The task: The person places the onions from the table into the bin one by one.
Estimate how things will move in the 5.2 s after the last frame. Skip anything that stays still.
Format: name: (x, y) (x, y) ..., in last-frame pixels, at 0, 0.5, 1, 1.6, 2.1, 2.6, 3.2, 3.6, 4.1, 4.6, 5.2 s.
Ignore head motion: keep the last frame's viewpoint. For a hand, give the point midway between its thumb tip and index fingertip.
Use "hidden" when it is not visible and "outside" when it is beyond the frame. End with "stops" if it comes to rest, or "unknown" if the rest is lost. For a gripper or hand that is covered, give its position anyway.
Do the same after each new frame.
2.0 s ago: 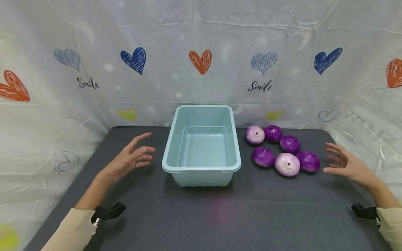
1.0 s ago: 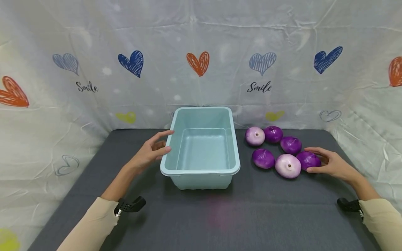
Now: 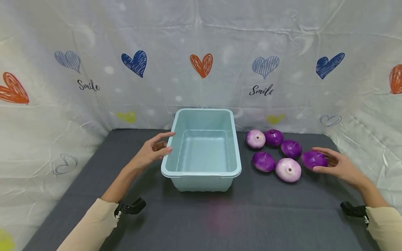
purple onion: (314, 160) (315, 154) (309, 150) (298, 142) (283, 136) (266, 128) (244, 122) (228, 122) (205, 168) stops
right hand: (298, 158) (299, 151) (294, 147) (282, 139) (268, 134) (252, 126) (230, 122) (216, 121) (212, 121) (233, 117) (255, 122)

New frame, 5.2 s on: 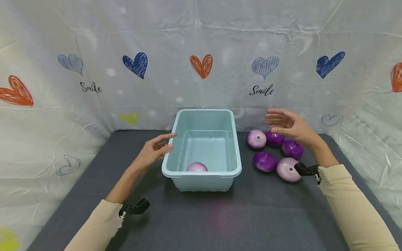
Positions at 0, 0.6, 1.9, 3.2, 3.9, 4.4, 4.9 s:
purple onion: (292, 149) (292, 149) (292, 149) (299, 147) (302, 139) (296, 137) (288, 135)
right hand: (255, 122) (274, 131) (278, 143) (283, 142) (286, 136) (281, 134) (274, 131)

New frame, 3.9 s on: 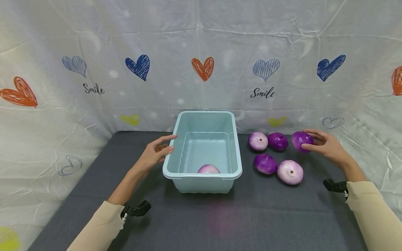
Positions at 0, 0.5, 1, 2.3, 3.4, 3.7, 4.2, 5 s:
purple onion: (303, 142) (297, 139) (289, 137) (251, 128) (202, 158) stops
right hand: (287, 138) (282, 136) (274, 133) (238, 124) (215, 125) (223, 125) (238, 128) (264, 137)

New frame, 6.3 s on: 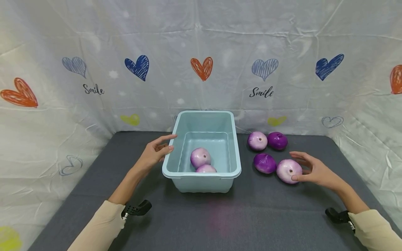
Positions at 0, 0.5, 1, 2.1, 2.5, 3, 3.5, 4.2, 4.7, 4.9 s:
pale purple onion: (290, 172) (290, 172) (293, 169) (290, 154) (284, 148) (277, 143) (264, 138) (243, 125) (224, 123) (219, 124)
right hand: (276, 164) (274, 168) (278, 164) (277, 150) (271, 144) (264, 140) (253, 135) (232, 123) (213, 122) (207, 122)

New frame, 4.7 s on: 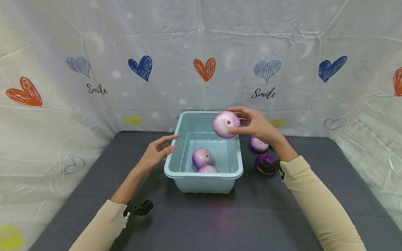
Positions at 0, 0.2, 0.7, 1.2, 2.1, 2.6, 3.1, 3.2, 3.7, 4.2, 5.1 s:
pale purple onion: (226, 124) (221, 125) (196, 145) stops
right hand: (216, 122) (210, 123) (212, 123) (230, 124) (252, 135) (259, 149) (257, 158) (256, 159) (252, 162) (250, 162) (257, 157)

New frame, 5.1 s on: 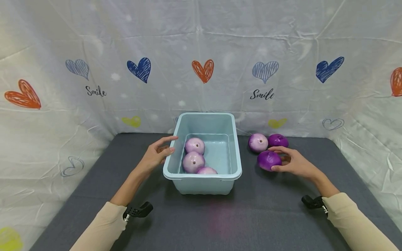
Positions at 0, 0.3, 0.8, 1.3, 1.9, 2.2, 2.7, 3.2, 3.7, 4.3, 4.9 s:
purple onion: (269, 160) (274, 155) (279, 149) (274, 145) (263, 133) (253, 129) (238, 128) (222, 139) (213, 142) stops
right hand: (256, 158) (261, 153) (266, 147) (262, 142) (251, 132) (242, 128) (228, 127) (217, 127) (228, 129) (249, 133) (272, 140)

